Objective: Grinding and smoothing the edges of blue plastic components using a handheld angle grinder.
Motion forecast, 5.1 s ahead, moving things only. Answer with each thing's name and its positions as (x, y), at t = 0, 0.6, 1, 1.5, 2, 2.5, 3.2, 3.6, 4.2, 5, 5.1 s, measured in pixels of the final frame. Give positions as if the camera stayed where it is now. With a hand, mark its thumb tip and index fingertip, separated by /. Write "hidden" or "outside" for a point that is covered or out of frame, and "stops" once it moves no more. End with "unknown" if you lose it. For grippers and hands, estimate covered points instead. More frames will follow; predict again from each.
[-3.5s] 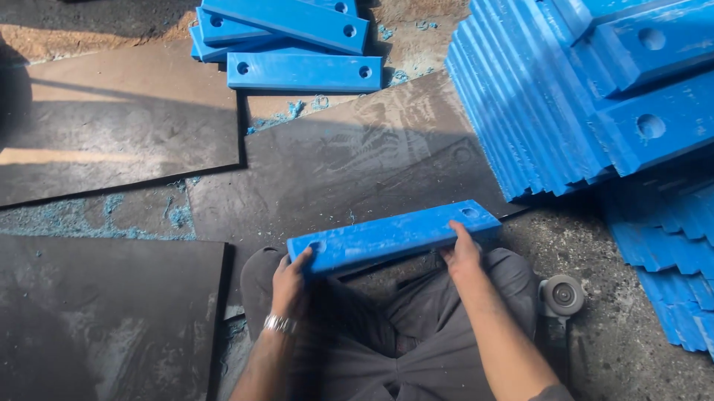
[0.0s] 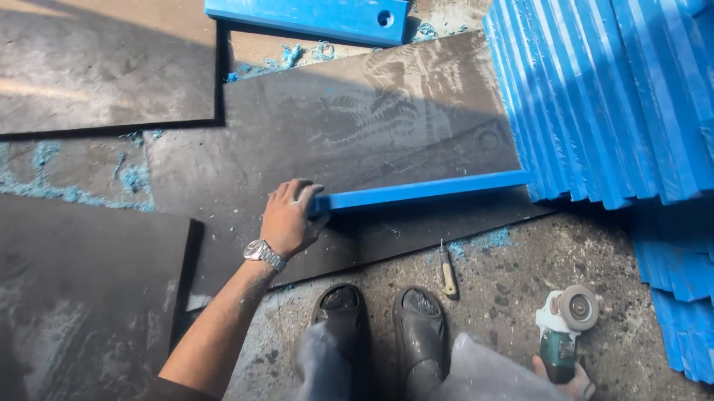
blue plastic bar with two holes: (418, 192) (409, 193) (395, 200) (394, 202) (392, 200) (391, 201) (425, 194) (434, 189) (432, 190) (429, 197) (428, 197)
angle grinder: (561, 340) (524, 266) (532, 219) (521, 206) (461, 207) (442, 216) (480, 216) (383, 220) (378, 226) (346, 231) (335, 232)
left hand: (325, 219)/(320, 189) (303, 225)/(311, 199) (292, 227)/(301, 204) (298, 226)/(301, 205) (290, 228)/(299, 204) (291, 227)/(301, 204) (325, 226)/(327, 200) (324, 226)/(327, 203) (326, 227)/(327, 204) (328, 231)/(329, 209) (328, 231)/(328, 210)
right hand: (535, 367)/(562, 368) (529, 335)/(504, 300) (536, 249)/(522, 239) (519, 231)/(511, 222) (458, 238)/(453, 231) (445, 258)/(441, 245) (494, 241)/(483, 233) (397, 257)/(398, 245) (410, 253)/(408, 242) (396, 265)/(390, 257) (383, 270)/(380, 261)

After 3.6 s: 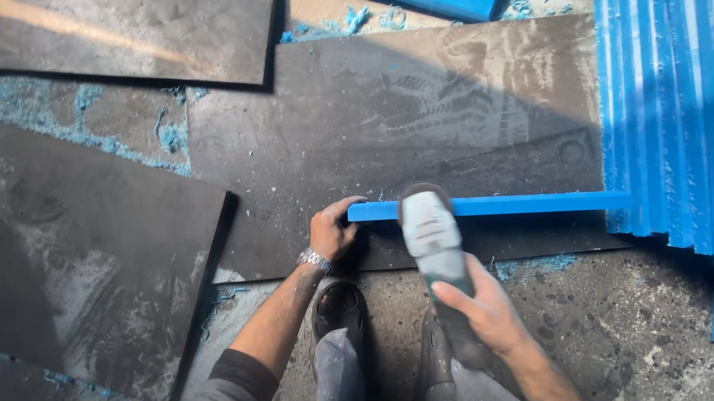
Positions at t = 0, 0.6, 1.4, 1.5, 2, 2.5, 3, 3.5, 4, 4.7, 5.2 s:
blue plastic bar with two holes: (488, 205) (486, 208) (484, 219) (482, 218) (480, 213) (485, 219) (482, 217) (480, 221) (477, 221) (458, 228) (439, 234)
angle grinder: (443, 270) (452, 274) (433, 290) (421, 291) (509, 291) (418, 291) (509, 296) (439, 289) (469, 305) (578, 323) (472, 314)
left hand: (354, 225)/(362, 201) (356, 225)/(361, 202) (359, 232)/(364, 210) (359, 233)/(362, 211) (359, 230)/(363, 210) (362, 232)/(363, 212) (362, 233)/(365, 214) (361, 234)/(363, 214) (356, 235)/(360, 215) (342, 237)/(348, 216) (326, 234)/(332, 222)
right hand: (440, 289)/(438, 267) (454, 286)/(449, 265) (440, 305)/(429, 283) (424, 308)/(416, 286) (516, 307)/(495, 291) (424, 305)/(412, 288) (519, 300)/(506, 285) (444, 299)/(431, 286) (479, 310)/(461, 294) (585, 337)/(557, 307) (472, 331)/(463, 307)

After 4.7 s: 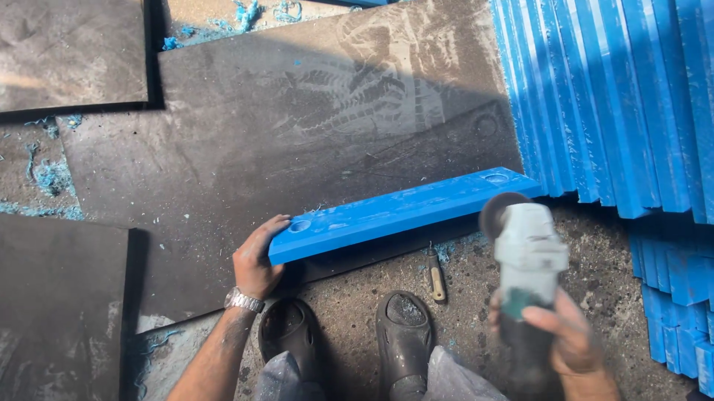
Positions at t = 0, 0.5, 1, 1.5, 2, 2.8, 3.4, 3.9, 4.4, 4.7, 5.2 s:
blue plastic bar with two holes: (404, 214) (388, 221) (388, 220) (381, 191) (378, 189) (389, 213) (389, 177) (281, 225) (679, 368) (603, 321) (578, 303)
angle grinder: (527, 290) (427, 301) (559, 295) (467, 279) (488, 243) (533, 285) (537, 286) (535, 297) (689, 386) outside outside
left hand: (284, 245)/(286, 223) (267, 244)/(271, 231) (272, 243)/(270, 223) (273, 227)/(265, 203) (273, 226)/(263, 200) (285, 265)/(286, 226) (276, 213)/(267, 189) (252, 247)/(99, 218) (617, 370)/outside (563, 341)/(671, 329) (534, 330)/(625, 308)
right hand: (533, 305)/(506, 276) (427, 321)/(419, 294) (558, 295)/(535, 284) (462, 294)/(451, 272) (484, 254)/(470, 236) (540, 297)/(509, 277) (544, 300)/(514, 278) (538, 322)/(508, 284) outside/(632, 342) outside/(647, 372) outside/(636, 387)

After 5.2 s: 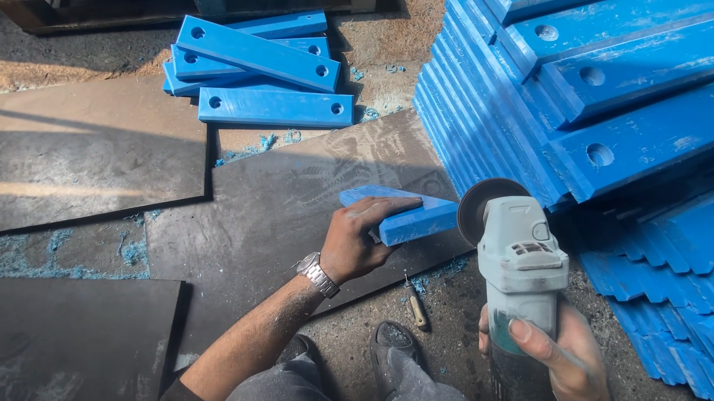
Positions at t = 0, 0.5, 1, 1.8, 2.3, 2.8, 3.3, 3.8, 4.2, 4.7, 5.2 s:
blue plastic bar with two holes: (406, 212) (401, 212) (387, 205) (412, 214) (422, 216) (408, 221) (334, 222) (339, 245) stops
angle grinder: (520, 296) (511, 300) (487, 312) (568, 312) (524, 345) (600, 328) (517, 323) (476, 279) (458, 249) (418, 251) (461, 249)
left hand: (403, 241)/(414, 202) (400, 239)/(412, 207) (405, 238)/(414, 207) (414, 242)/(427, 212) (428, 259)/(454, 225) (403, 241)/(407, 207) (355, 222)/(363, 197) (355, 245)/(362, 225) (299, 251)/(301, 239) stops
right hand: (521, 328)/(501, 298) (509, 337)/(491, 296) (492, 355)/(480, 302) (577, 344)/(545, 303) (557, 378)/(534, 345) (618, 334)/(579, 318) (507, 339)/(504, 323) (463, 283)/(469, 280) (443, 250)/(452, 247) (402, 257)/(415, 250) (441, 247)/(451, 247)

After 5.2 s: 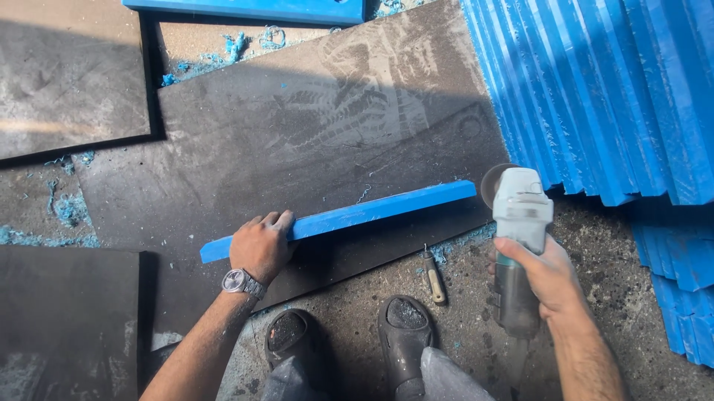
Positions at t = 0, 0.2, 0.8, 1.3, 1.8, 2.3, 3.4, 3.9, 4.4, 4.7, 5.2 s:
blue plastic bar with two holes: (339, 218) (341, 217) (336, 220) (357, 214) (392, 205) (397, 206) (405, 206) (405, 210) (403, 208) (401, 209) (398, 211)
angle grinder: (519, 247) (519, 245) (426, 250) (528, 248) (472, 243) (469, 250) (358, 282) (379, 280) (397, 277) (355, 296) (480, 264)
left hand: (289, 236)/(288, 216) (288, 236)/(289, 215) (286, 236)/(287, 216) (304, 233)/(310, 212) (289, 246)/(293, 224) (293, 254)/(292, 230) (289, 256)/(285, 231) (291, 255)/(287, 232) (291, 255)/(286, 232) (287, 259)/(283, 234) (286, 259)/(281, 233)
right hand: (494, 247)/(499, 236) (501, 246)/(505, 234) (411, 267)/(428, 241) (508, 249)/(509, 238) (450, 256)/(458, 240) (448, 257)/(455, 243) (341, 309)/(355, 272) (358, 301)/(368, 267) (375, 296)/(386, 270) (345, 323)/(348, 293) (468, 263)/(460, 251)

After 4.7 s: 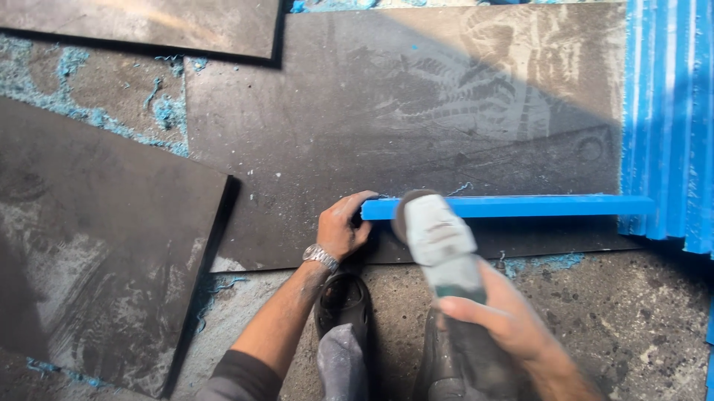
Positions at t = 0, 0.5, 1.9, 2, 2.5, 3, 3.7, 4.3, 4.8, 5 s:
blue plastic bar with two holes: (508, 206) (510, 207) (503, 201) (499, 201) (472, 199) (450, 201) (539, 115) outside outside outside
angle grinder: (454, 278) (585, 286) (507, 277) (529, 277) (624, 287) (596, 285) (625, 318) outside outside outside
left hand: (368, 219)/(374, 193) (375, 220)/(382, 193) (377, 219)/(392, 191) (377, 218)/(392, 191) (356, 218)/(368, 188) (334, 219)/(347, 189) (468, 125)/outside outside (686, 332)/outside (683, 328)/outside
right hand: (446, 302)/(438, 272) (580, 282)/(559, 266) (510, 293)/(492, 263) (530, 291)/(509, 266) (630, 293)/(601, 272) (593, 293)/(564, 271) (624, 337)/(603, 299) outside outside outside

